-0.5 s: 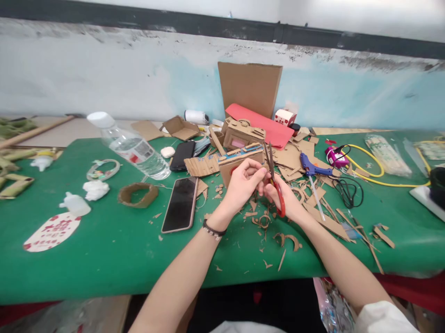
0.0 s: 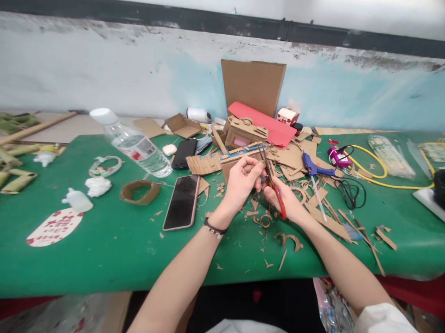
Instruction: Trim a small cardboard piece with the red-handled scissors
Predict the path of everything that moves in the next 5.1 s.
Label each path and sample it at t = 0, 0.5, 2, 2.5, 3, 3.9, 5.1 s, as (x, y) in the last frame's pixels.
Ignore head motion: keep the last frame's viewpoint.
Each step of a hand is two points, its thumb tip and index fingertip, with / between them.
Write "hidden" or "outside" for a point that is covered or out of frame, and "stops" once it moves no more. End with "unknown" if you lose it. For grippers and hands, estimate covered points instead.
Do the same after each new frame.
red-handled scissors: (271, 182) (270, 184) (273, 181) (271, 185) (272, 183) (291, 173) (270, 185)
small cardboard piece: (264, 168) (260, 168) (264, 170) (260, 169) (263, 168) (273, 181) (266, 168)
left hand: (266, 163)/(258, 167) (264, 162)/(253, 166) (267, 164)/(260, 171) (263, 166)/(257, 174) (266, 166)/(260, 174) (280, 183)/(273, 191) (271, 167)/(263, 173)
right hand: (262, 189)/(262, 189) (261, 190)/(262, 191) (263, 187)/(269, 191) (261, 190)/(271, 196) (262, 189)/(268, 192) (275, 177)/(274, 183) (261, 189)/(260, 192)

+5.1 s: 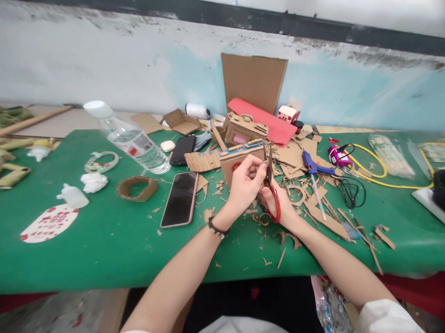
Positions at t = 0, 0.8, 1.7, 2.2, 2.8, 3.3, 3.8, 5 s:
small cardboard piece: (266, 166) (258, 168) (258, 168) (264, 167) (259, 173) (262, 167) (258, 169) (261, 165)
left hand: (271, 164)/(263, 170) (261, 165)/(253, 173) (261, 167)/(255, 174) (267, 164)/(263, 170) (261, 173)/(258, 179) (265, 166)/(259, 169) (260, 167)/(256, 173) (262, 165)/(259, 169)
right hand: (260, 187)/(259, 190) (259, 189)/(271, 194) (265, 189)/(271, 196) (262, 185)/(266, 189) (264, 190)/(275, 192) (263, 186)/(275, 190) (262, 188)/(272, 192) (261, 186)/(272, 193)

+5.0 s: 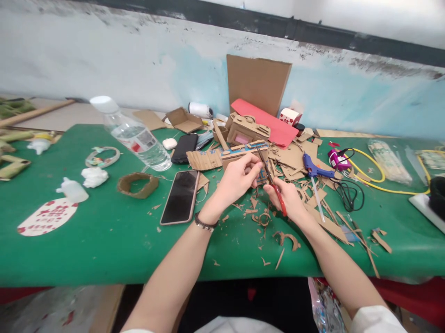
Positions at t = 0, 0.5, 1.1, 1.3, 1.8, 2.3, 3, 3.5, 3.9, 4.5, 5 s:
red-handled scissors: (273, 184) (272, 183) (271, 182) (272, 182) (271, 186) (272, 183) (275, 181) (292, 173) (284, 175) (272, 182) (283, 176)
small cardboard piece: (263, 166) (262, 164) (260, 163) (266, 166) (262, 170) (264, 166) (262, 166) (273, 177) (270, 171) (265, 166) (255, 160)
left hand: (264, 165)/(261, 170) (264, 164)/(260, 169) (262, 163)/(258, 168) (267, 165)/(264, 170) (262, 169)/(257, 175) (267, 164)/(263, 170) (265, 163)/(259, 170) (277, 176)/(272, 181) (274, 167)/(268, 172) (270, 164)/(261, 168) (261, 159)/(256, 168)
right hand: (262, 186)/(273, 194) (265, 187)/(272, 194) (262, 186)/(270, 194) (263, 185)/(267, 191) (261, 189)/(271, 195) (262, 186)/(266, 189) (265, 184)/(268, 192) (275, 177)/(275, 181) (275, 175)/(269, 182) (268, 186)/(263, 190) unknown

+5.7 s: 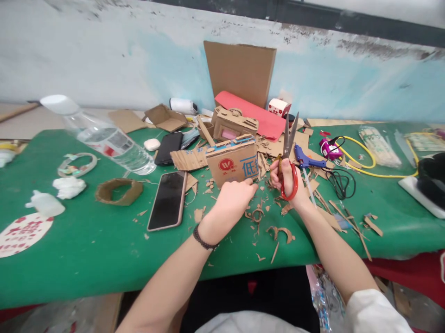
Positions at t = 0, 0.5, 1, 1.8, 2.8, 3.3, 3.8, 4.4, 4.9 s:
red-handled scissors: (286, 161) (282, 163) (265, 175) (262, 178) (262, 178) (263, 179) (264, 178) (261, 182) (261, 181)
small cardboard piece: (257, 167) (266, 173) (258, 162) (253, 162) (251, 163) (249, 164) (253, 163) (246, 166) (245, 167)
left hand: (251, 193)/(251, 193) (261, 187)/(264, 186) (260, 160)/(254, 159) (257, 157)/(249, 160) (254, 161)/(248, 165) (254, 165)/(246, 167) (255, 161)/(250, 163) (249, 166)/(244, 170) (249, 168)/(245, 172)
right hand: (282, 159)/(272, 170) (278, 159)/(265, 171) (256, 179)/(255, 180) (253, 182)/(253, 182) (251, 183)/(258, 189) (255, 185)/(260, 190) (253, 181)/(257, 185) (250, 186)/(262, 191) (250, 187)/(262, 191)

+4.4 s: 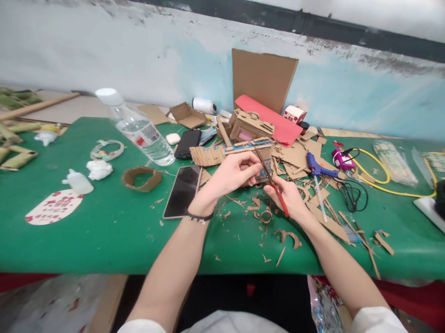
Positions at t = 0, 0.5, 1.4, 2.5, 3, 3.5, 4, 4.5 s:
red-handled scissors: (273, 184) (273, 183) (273, 182) (295, 168) (296, 169) (293, 168) (298, 166) (304, 163)
small cardboard piece: (262, 166) (261, 167) (263, 165) (278, 174) (278, 173) (278, 174) (217, 177) (214, 168)
left hand: (266, 167)/(260, 170) (265, 169)/(260, 172) (268, 166)/(261, 170) (282, 177)/(278, 185) (282, 173)/(278, 181) (281, 176)/(278, 182) (219, 178)/(216, 179) (215, 170)/(214, 169)
right hand: (263, 187)/(273, 193) (263, 188)/(273, 193) (264, 186)/(267, 192) (280, 174)/(278, 178) (281, 172)/(279, 175) (278, 174)/(278, 176) (285, 170)/(285, 172) (293, 166)/(292, 169)

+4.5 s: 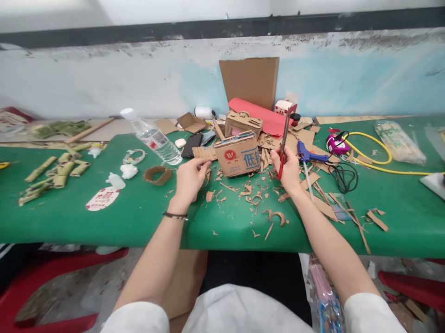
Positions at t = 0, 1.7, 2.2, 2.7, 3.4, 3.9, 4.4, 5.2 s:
red-handled scissors: (282, 148) (267, 158) hidden hidden (270, 156) (268, 159) (263, 159) (262, 159)
small cardboard piece: (210, 162) (264, 136) (259, 140) (263, 136) (263, 139) (259, 140) (256, 136) (252, 136)
left hand: (210, 163)/(211, 163) (265, 136)/(256, 137) (259, 137)/(255, 138) (264, 140)/(260, 138) (264, 141)/(262, 136) (259, 140)/(260, 139) (257, 139)/(258, 135) (253, 136)/(252, 137)
right hand: (271, 151)/(274, 156) (259, 162)/(255, 160) unknown

